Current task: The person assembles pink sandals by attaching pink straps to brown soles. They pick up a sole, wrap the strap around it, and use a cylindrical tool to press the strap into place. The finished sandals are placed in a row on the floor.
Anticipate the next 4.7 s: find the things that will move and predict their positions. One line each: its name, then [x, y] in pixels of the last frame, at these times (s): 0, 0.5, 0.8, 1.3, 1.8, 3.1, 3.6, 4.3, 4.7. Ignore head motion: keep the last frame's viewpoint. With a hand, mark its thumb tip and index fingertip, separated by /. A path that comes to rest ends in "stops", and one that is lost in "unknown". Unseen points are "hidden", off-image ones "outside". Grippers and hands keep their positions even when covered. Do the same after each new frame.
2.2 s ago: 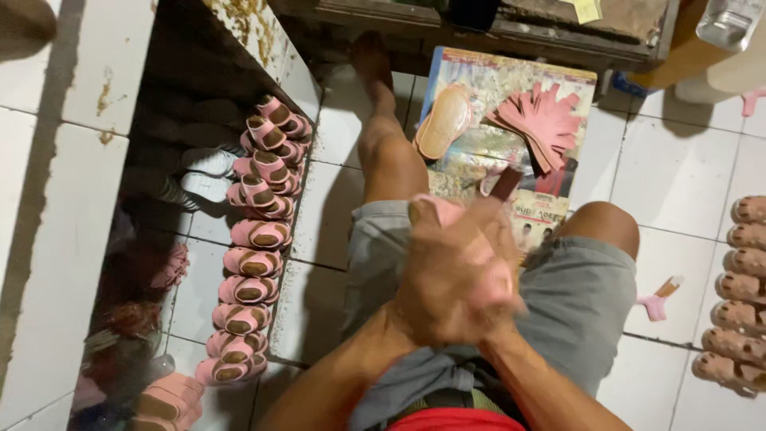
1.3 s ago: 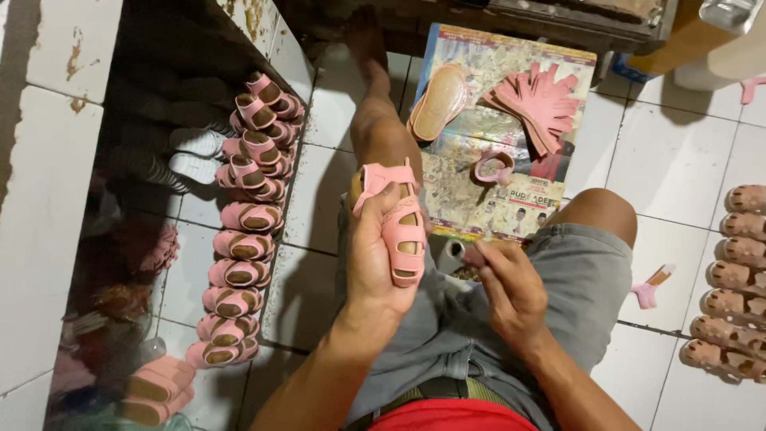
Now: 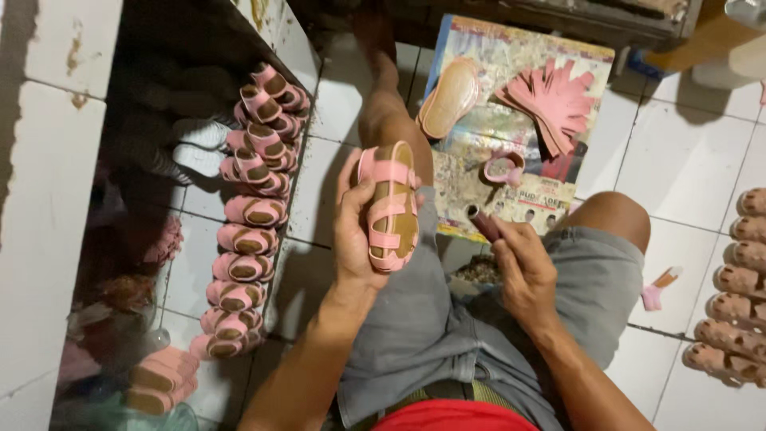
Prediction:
pink strapped sandal: [390, 207] [392, 206] [393, 205] [395, 211] [396, 216] [400, 220] [405, 221] [391, 224] [447, 221]
maroon cylindrical pressing tool: [486, 225] [431, 239] [395, 242] [408, 246] [433, 221] [449, 190] [419, 192] [442, 201] [458, 237]
left hand: [365, 182]/[372, 151] [386, 170]/[368, 149] [387, 171]/[372, 152] [383, 173]/[377, 155] [392, 177]/[383, 156] [392, 181]/[387, 163] [398, 181]/[391, 160] [384, 183]/[389, 164] [340, 165]/[415, 156]
right hand: [498, 243]/[494, 219] [450, 246]/[438, 222] [428, 257]/[419, 233] [431, 251]/[420, 228] [451, 228]/[442, 204] [463, 205]/[459, 178] [447, 213]/[445, 187] [459, 217]/[453, 194] [475, 267]/[485, 214]

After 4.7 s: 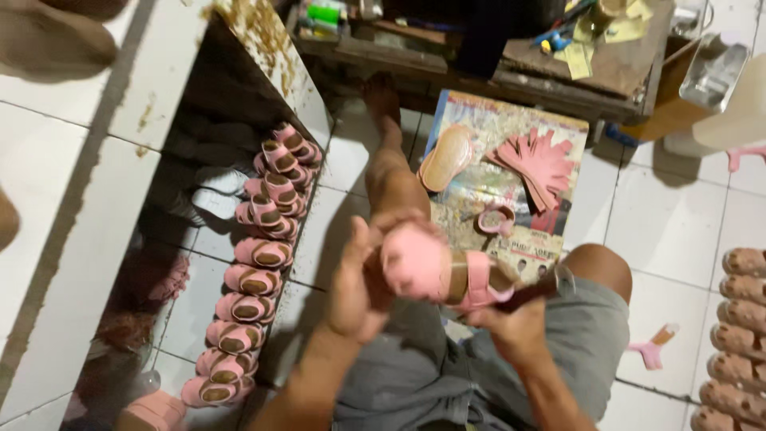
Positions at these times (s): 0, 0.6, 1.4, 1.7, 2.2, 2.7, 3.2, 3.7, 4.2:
pink strapped sandal: [443, 269] [455, 262] [322, 257] [252, 276] [236, 242] [246, 243] [256, 243] [266, 244] [266, 244]
maroon cylindrical pressing tool: [453, 285] [482, 349] [452, 260] [453, 258] [447, 246] [440, 233] [458, 232] stops
wooden shoe last: [6, 220] [6, 220] [6, 220] [6, 220] [6, 220] [6, 220] [207, 222] [504, 327] [524, 328]
left hand: [352, 217]/[415, 211] [383, 245]/[422, 225] [300, 264]/[309, 265] [238, 254]/[217, 261] [218, 207]/[193, 242] [160, 194]/[139, 188] [227, 262]/[185, 231] [484, 146]/[463, 118] [483, 149]/[462, 137]
right hand: [468, 313]/[477, 264] [454, 299]/[484, 273] [444, 265]/[447, 230] [442, 272]/[430, 237] [444, 265]/[435, 220] [431, 251]/[441, 213] [406, 253]/[394, 231] [523, 313]/[494, 307] [541, 322]/[511, 297]

